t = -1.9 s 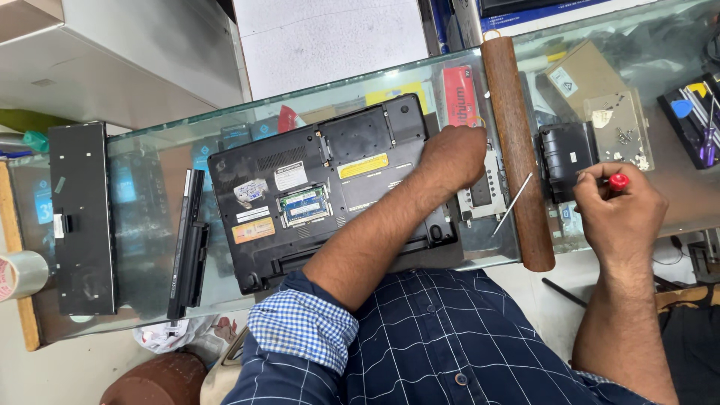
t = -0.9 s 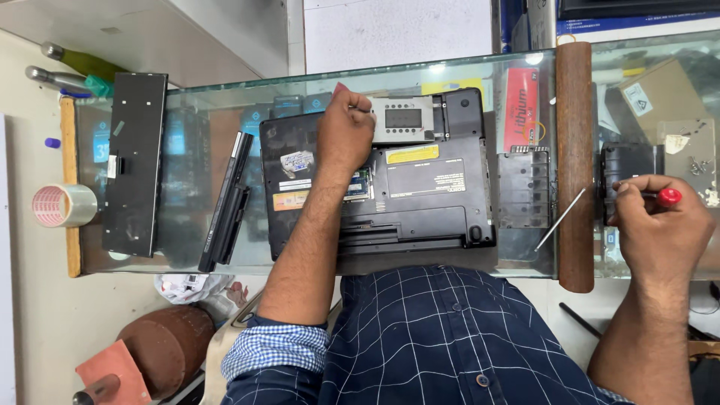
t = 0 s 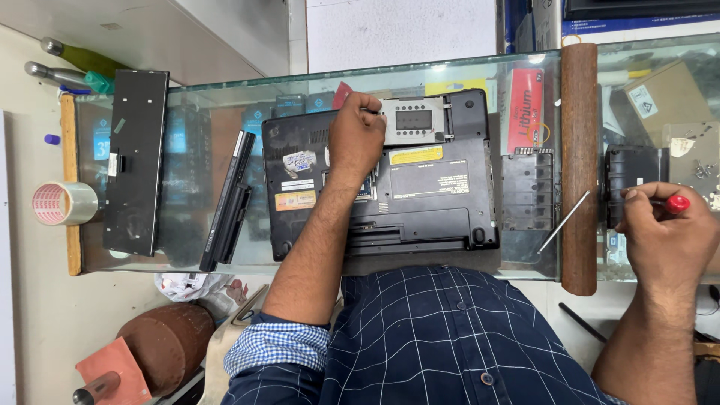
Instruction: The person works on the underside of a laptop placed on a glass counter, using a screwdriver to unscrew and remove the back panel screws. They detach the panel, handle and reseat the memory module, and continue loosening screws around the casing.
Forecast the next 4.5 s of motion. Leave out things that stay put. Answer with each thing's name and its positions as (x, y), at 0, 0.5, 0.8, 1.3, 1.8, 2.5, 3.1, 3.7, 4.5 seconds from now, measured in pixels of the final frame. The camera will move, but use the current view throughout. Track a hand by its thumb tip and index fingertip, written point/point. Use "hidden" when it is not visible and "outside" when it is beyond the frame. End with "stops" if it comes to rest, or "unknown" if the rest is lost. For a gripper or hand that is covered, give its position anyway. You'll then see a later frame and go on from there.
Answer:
black plastic drive bay cover: (526, 192) (526, 192) (526, 192) (526, 192) (526, 192) (484, 180) (502, 181) (511, 181) (531, 186)
black screwdriver with red cap: (672, 204) (671, 204) (672, 206) (664, 198) (635, 192) (539, 180) (553, 192) (531, 213) (605, 188)
left hand: (382, 119)/(375, 106) (394, 126)/(375, 109) (405, 132)/(377, 110) (386, 119)/(375, 98) (388, 118)/(377, 97) (400, 135)/(392, 118) (417, 172)/(419, 159) (438, 214)/(445, 216) (368, 181)/(375, 184)
right hand: (633, 196)/(632, 202) (632, 195)/(632, 197) (633, 197)/(632, 204) (625, 191)/(623, 194) (600, 184)/(597, 186) (510, 176)/(511, 173) (520, 189)/(521, 190) (496, 219)/(512, 188) (558, 189)/(573, 196)

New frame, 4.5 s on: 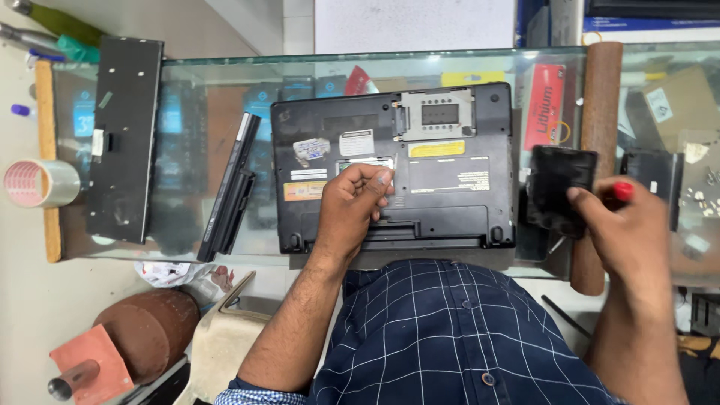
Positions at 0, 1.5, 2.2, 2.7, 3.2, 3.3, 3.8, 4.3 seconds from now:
black plastic drive bay cover: (560, 189) (436, 117) (439, 114) (435, 109) (434, 113) (437, 109) (431, 100) (431, 100)
black screwdriver with red cap: (620, 192) (469, 137) (476, 121) (473, 109) (472, 115) (481, 101) (596, 104) (580, 107)
left hand: (385, 175)/(391, 177) (412, 119)/(416, 108) (426, 97)/(420, 98) (431, 80)/(424, 79) (415, 122)/(420, 108) (416, 120)/(421, 108) (470, 143)/(473, 132) (473, 143)/(477, 132)
right hand: (573, 190)/(586, 199) (448, 149)/(448, 108) (453, 150)/(449, 83) (455, 146)/(452, 84) (459, 131)/(447, 92) (464, 113)/(455, 69) (599, 95)/(643, 65) (562, 109)/(616, 83)

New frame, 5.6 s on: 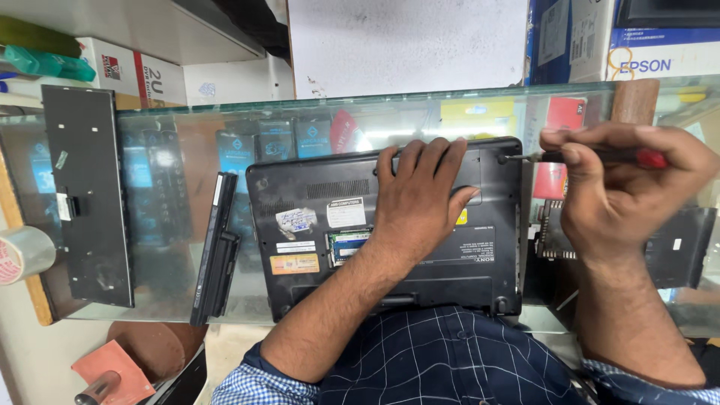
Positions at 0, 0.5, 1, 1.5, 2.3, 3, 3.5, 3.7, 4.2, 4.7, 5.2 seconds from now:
silver metal drive caddy: hidden hidden (455, 167) (455, 167) (455, 167) (455, 167) (455, 167) (455, 167) (455, 167) (437, 179) (437, 179)
black plastic drive bay cover: (444, 174) (453, 173) (449, 189) (445, 206) (456, 203) (447, 201) (426, 211) (424, 238) (420, 257) stops
black screwdriver with red cap: (591, 156) (609, 166) (615, 172) (607, 170) (603, 173) (604, 171) (608, 173) (610, 176) (600, 183) (610, 196) (616, 203)
left hand: (475, 193)/(461, 143) (471, 192)/(453, 144) (432, 200)/(427, 172) (431, 225)/(428, 207) (456, 254)/(468, 164) (413, 208)/(463, 175) (399, 226)/(415, 197) (403, 254)/(415, 228) (389, 213)/(387, 191) (411, 187)/(386, 185) (414, 186)/(383, 170)
right hand: (576, 145)/(635, 138) (587, 155)/(656, 146) (589, 165)/(665, 152) (581, 163)/(656, 148) (578, 166)/(647, 156) (578, 166)/(648, 147) (585, 163)/(656, 146) (587, 164)/(655, 149) (585, 168)/(594, 168) (600, 184)/(610, 180) (599, 190)/(658, 177)

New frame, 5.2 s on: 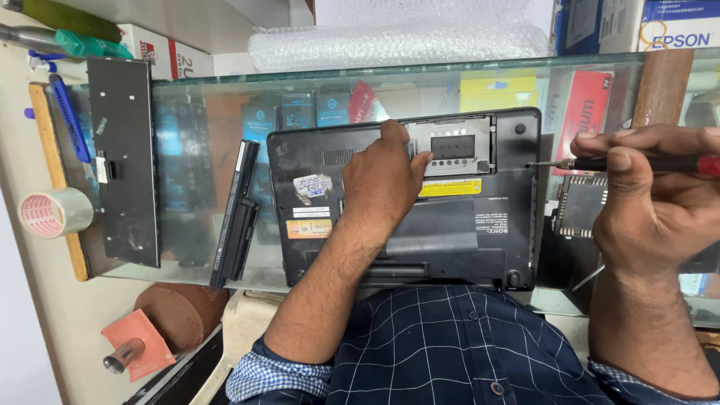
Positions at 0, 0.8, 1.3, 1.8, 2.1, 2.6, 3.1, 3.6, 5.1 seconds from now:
black plastic drive bay cover: (433, 226) (433, 226) (433, 226) (433, 226) (433, 226) (438, 236) (443, 216) (448, 147) (463, 145)
black screwdriver with red cap: (636, 164) (659, 168) (658, 175) (638, 160) (641, 159) (631, 165) (650, 162) (646, 157) (618, 127)
left hand: (429, 157)/(398, 141) (420, 139)/(407, 149) (418, 140)/(405, 151) (414, 142)/(402, 155) (415, 143)/(398, 151) (447, 273)/(433, 207) (448, 249)/(431, 177) (459, 187)/(435, 118) (474, 182)/(458, 120)
right hand: (618, 153)/(682, 134) (638, 147)/(719, 133) (637, 155)/outside (620, 146)/(694, 129) (622, 141)/(697, 126) (609, 150)/(683, 136) (630, 141)/(705, 126) (629, 139)/(699, 125) (593, 116)/(671, 95)

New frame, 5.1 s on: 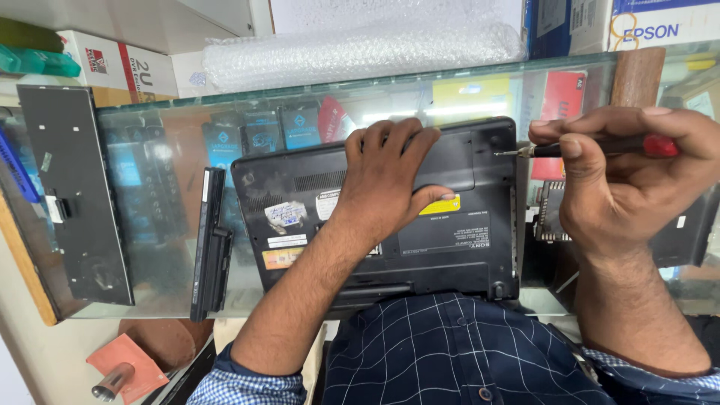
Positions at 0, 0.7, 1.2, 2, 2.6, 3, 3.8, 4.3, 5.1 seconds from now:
black screwdriver with red cap: (593, 149) (569, 124) (562, 134) (549, 135) (525, 146) (506, 138) (502, 140) (492, 142) (675, 239)
left hand: (453, 196)/(431, 133) (456, 187)/(444, 130) (466, 182)/(456, 128) (477, 167)/(471, 135) (472, 163)/(469, 131) (474, 161)/(470, 132) (471, 159)/(466, 130) (471, 156)/(465, 127) (453, 196)/(455, 160)
right hand: (567, 136)/(644, 118) (551, 120)/(616, 100) (547, 132)/(606, 110) (531, 134)/(590, 112) (493, 160)/(516, 138) (487, 163)/(510, 127) (479, 148)/(475, 93) (481, 134)/(490, 97) (655, 230)/(719, 229)

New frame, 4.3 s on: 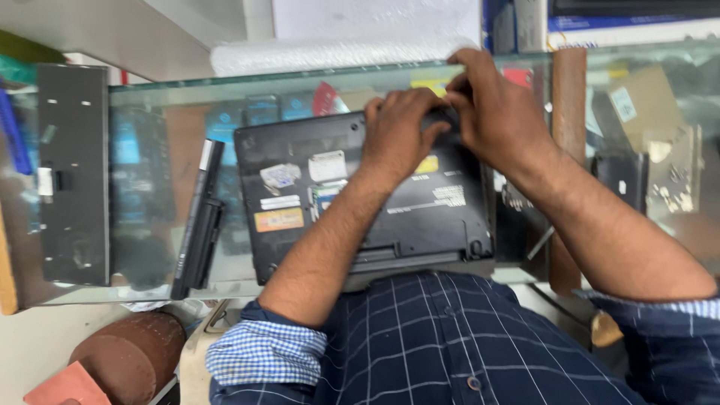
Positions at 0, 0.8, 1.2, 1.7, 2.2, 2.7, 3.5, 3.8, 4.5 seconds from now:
black screwdriver with red cap: (461, 99) (618, 188) (612, 183) (631, 188) (567, 223) (519, 253) (580, 229) (552, 238) (519, 233)
left hand: (445, 130)/(439, 104) (432, 158)/(432, 123) (433, 179)/(431, 147) (466, 212)/(461, 176) (477, 235)/(473, 223) (456, 246)/(448, 238) (387, 231)/(382, 201) (428, 260)/(438, 228) (427, 259)/(436, 230)
right hand: (452, 96)/(457, 56) (602, 186)/(648, 170) (595, 180)/(638, 160) (612, 191)/(670, 167) (545, 222)/(604, 192) (494, 256)/(540, 229) (558, 228)/(608, 204) (538, 238)/(576, 215) (505, 243)/(518, 213)

